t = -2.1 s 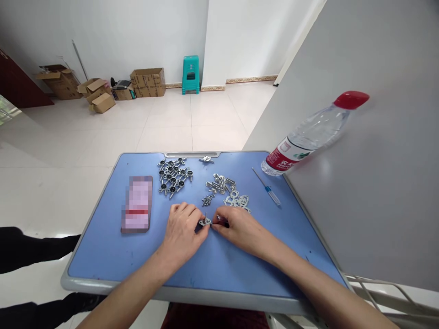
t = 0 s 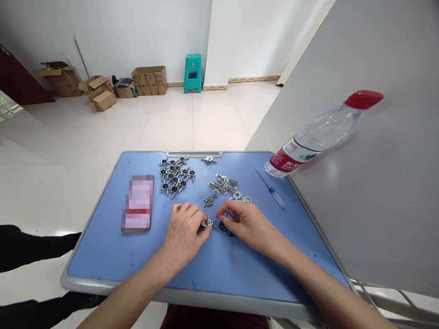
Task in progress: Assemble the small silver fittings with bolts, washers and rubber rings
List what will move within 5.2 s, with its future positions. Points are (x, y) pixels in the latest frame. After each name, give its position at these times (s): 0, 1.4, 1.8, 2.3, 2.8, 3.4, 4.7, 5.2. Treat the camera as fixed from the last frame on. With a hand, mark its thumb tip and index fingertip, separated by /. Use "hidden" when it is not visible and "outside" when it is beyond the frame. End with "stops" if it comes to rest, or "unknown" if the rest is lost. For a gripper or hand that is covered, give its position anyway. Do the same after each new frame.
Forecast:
small screwdriver with clear blue handle: hidden hidden hidden hidden (223, 253) (224, 231) (225, 233) (236, 210)
right hand: (221, 215)/(217, 221) (220, 221)/(214, 224) (221, 227)/(213, 231) (219, 227)/(213, 233) (230, 239)/(222, 248) (217, 220)/(210, 226) (221, 221)/(208, 225) (234, 195)/(225, 208)

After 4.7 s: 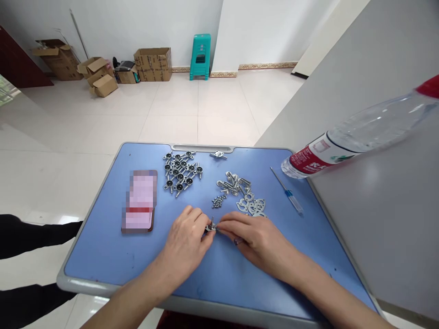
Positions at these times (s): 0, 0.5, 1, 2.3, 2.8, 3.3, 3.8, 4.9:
small screwdriver with clear blue handle: (236, 241) (254, 218) (238, 220) (232, 224) (233, 224) (232, 222) stops
right hand: (232, 227)/(216, 230) (253, 201)/(239, 214) (237, 214)/(234, 223) (234, 228)/(218, 219) (226, 224)/(218, 213) (228, 224)/(218, 218) (228, 219)/(223, 212) (233, 221)/(219, 211)

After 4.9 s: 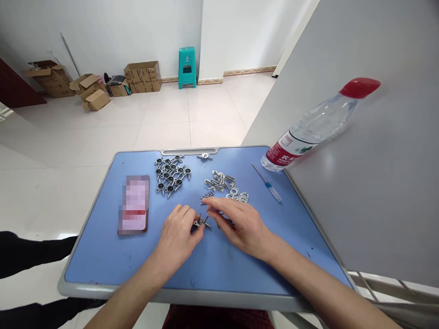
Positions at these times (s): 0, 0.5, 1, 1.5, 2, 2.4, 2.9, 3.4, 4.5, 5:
small screwdriver with clear blue handle: (212, 211) (219, 212) (222, 210) (238, 200) hidden hidden hidden hidden hidden hidden
tiny silver screw: hidden hidden hidden hidden hidden hidden (213, 195) (210, 206) (201, 224) (201, 224)
left hand: (196, 222)/(196, 229) (197, 222)/(197, 226) (204, 233)/(195, 232) (194, 227)/(204, 216) (198, 227)/(205, 220) (200, 228)/(203, 222) (199, 222)/(201, 224) (197, 225)/(199, 223) (197, 224)/(197, 226) (196, 223)/(195, 227)
right hand: (214, 213)/(201, 204) (223, 211)/(215, 205) (216, 213)/(210, 212) (244, 191)/(234, 189) (220, 194)/(213, 192) (215, 192)/(213, 195) (218, 194)/(216, 196) (214, 206)/(213, 209) (206, 223)/(202, 226) (207, 224)/(202, 227)

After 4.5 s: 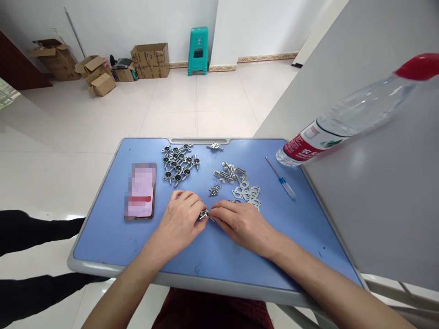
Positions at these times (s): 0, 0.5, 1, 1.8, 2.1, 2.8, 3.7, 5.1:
small screwdriver with clear blue handle: hidden hidden hidden (240, 201) (226, 206) (216, 210) (219, 210) (225, 200)
right hand: (214, 214)/(209, 216) (214, 215)/(209, 218) (219, 210)/(212, 209) (235, 204)/(217, 202) (229, 205)/(220, 207) (216, 211)/(203, 201) (221, 212)/(201, 197) (220, 198)/(216, 196)

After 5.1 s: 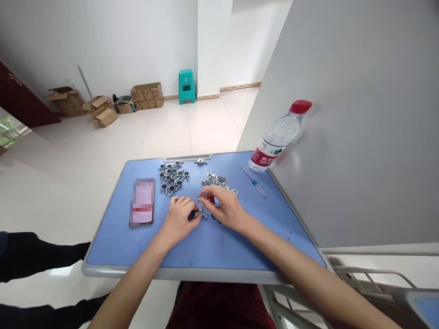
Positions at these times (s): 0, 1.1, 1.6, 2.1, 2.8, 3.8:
small screwdriver with clear blue handle: (205, 198) (212, 201) (205, 199) (201, 200) (206, 201) (219, 193)
right hand: (201, 197)/(199, 196) (209, 198)/(204, 198) (206, 198)/(197, 195) (200, 201)/(192, 199) (197, 200)/(195, 204) (214, 193)/(211, 195)

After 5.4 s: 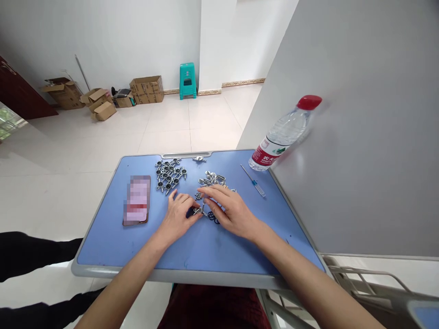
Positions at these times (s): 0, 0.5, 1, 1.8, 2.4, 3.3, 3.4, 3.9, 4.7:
right hand: (208, 199)/(195, 194) (205, 197)/(203, 200) (203, 202)/(196, 197) (205, 197)/(201, 197) (201, 199)/(193, 196) (193, 199)/(189, 200) (195, 201)/(185, 198) (195, 201)/(186, 197) (192, 202)/(190, 204)

